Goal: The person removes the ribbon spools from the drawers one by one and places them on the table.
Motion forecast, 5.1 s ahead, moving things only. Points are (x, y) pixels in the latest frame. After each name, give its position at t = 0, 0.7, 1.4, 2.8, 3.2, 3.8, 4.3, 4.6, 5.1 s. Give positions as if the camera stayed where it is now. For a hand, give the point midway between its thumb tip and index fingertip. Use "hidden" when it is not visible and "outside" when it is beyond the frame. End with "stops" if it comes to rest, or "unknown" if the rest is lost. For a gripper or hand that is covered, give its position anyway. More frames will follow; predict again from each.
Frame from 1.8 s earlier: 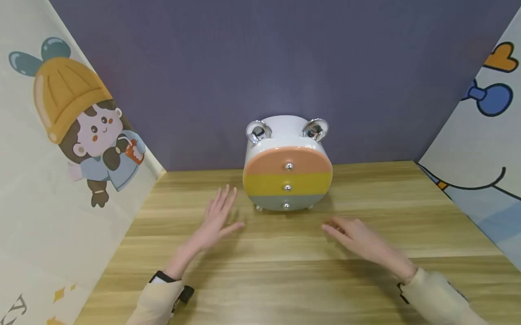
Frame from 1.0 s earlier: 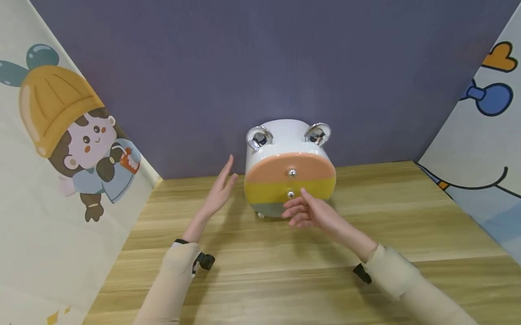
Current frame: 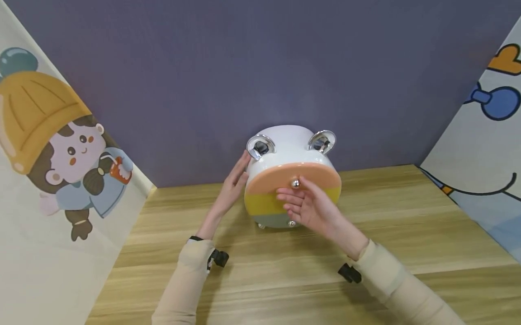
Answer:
orange drawer with silver knob: (294, 179) (294, 180) (296, 186) (300, 201) (300, 204) (303, 210) stops
right hand: (293, 184) (296, 182) (299, 193) (305, 218) (306, 225) (309, 237) (305, 241) (307, 262) (340, 211)

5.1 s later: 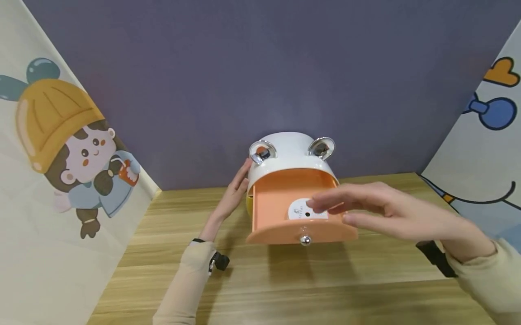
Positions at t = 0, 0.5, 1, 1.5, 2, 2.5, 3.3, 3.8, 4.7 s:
white ribbon spool with printed label: (308, 213) (308, 213) (308, 213) (308, 213) (311, 205) (325, 192) (372, 196) (378, 214) (362, 244)
right hand: (334, 212) (317, 206) (313, 210) (310, 208) (311, 208) (328, 196) (374, 199) (379, 218) (362, 249)

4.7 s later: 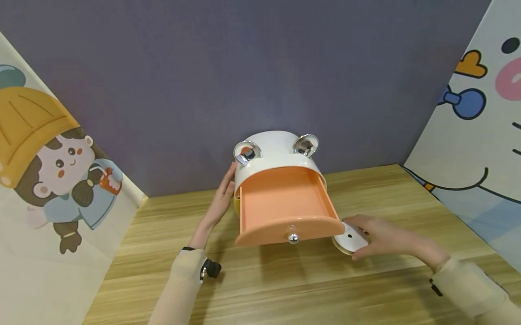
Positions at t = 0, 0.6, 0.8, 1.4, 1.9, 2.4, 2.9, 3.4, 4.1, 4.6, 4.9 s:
white ribbon spool with printed label: (350, 237) (346, 241) (346, 241) (344, 242) (342, 243) (343, 246) (336, 246) stops
right hand: (351, 242) (346, 244) (346, 244) (344, 245) (345, 246) (345, 246) (346, 257) (314, 267) (294, 246) (297, 242) (296, 242)

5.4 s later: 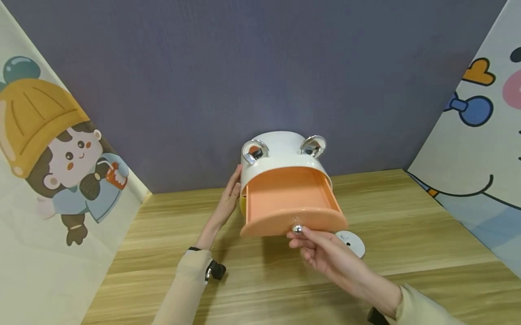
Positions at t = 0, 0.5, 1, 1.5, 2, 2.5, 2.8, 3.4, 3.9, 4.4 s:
orange drawer with silver knob: (293, 209) (292, 203) (290, 194) (289, 190) (287, 185) stops
right hand: (299, 234) (297, 222) (294, 207) (292, 199) (290, 192) (288, 188) (289, 187) (289, 205) (286, 213) (285, 209)

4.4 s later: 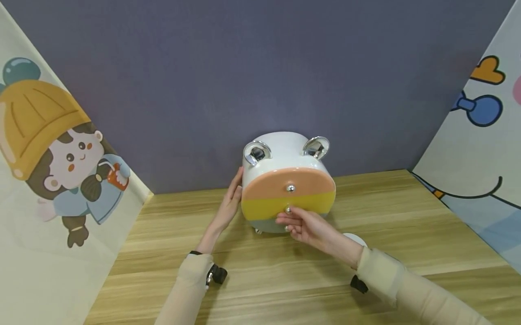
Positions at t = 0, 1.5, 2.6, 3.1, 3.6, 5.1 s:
yellow drawer with silver knob: (289, 208) (291, 210) (292, 217) (293, 222) (294, 226) (296, 234)
right hand: (287, 211) (290, 218) (292, 231) (293, 239) (294, 246) (297, 261)

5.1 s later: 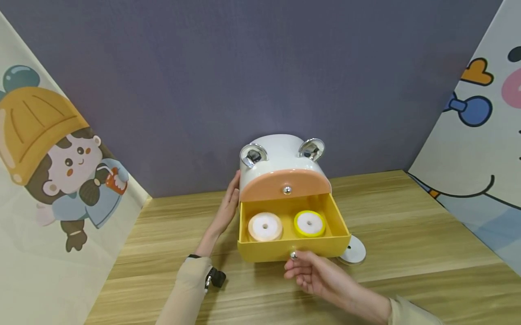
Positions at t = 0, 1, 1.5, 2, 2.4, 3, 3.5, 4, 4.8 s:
peach ribbon spool: (265, 227) (265, 227) (265, 227) (265, 227) (252, 234) (254, 233) (257, 233) (267, 233) (316, 232)
right hand: (294, 261) (299, 269) (280, 231) (271, 227) (267, 230) (268, 229) (272, 225) (278, 223) (310, 218)

